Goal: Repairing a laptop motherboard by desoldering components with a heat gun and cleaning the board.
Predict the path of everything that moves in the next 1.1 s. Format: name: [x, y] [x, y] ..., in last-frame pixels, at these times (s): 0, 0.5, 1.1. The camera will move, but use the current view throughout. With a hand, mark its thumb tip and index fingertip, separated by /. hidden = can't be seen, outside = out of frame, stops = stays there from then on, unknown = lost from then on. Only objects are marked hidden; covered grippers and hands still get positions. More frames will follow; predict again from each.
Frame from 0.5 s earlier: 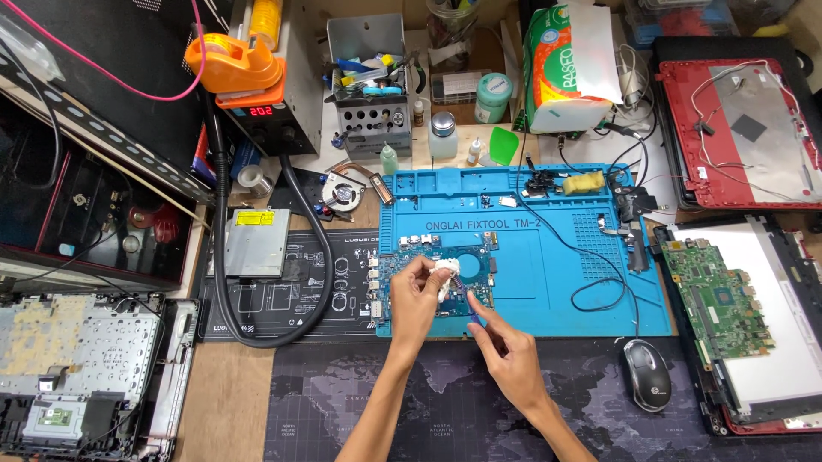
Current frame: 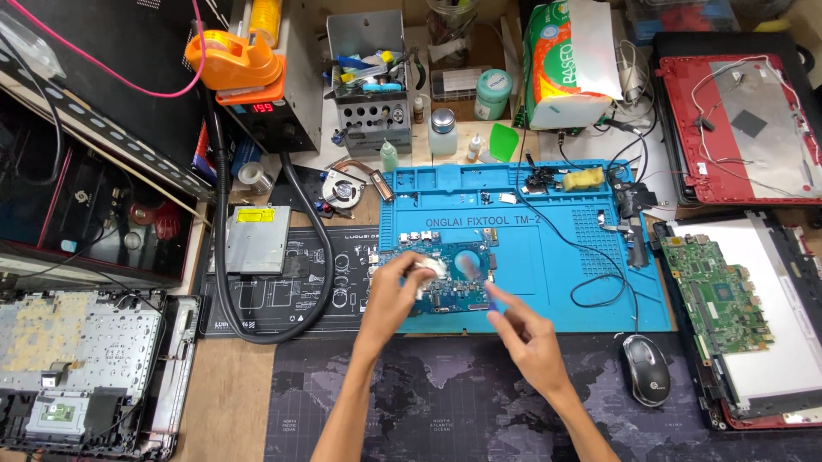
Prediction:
crumpled white tissue: [430, 269] [386, 276] [374, 263]
small cleaning brush: [484, 285] [495, 271] [458, 295]
left hand: [431, 272]/[436, 271] [390, 275]/[388, 274] [375, 267]/[377, 260]
right hand: [492, 318]/[489, 282] [497, 295]/[506, 261] [470, 329]/[462, 291]

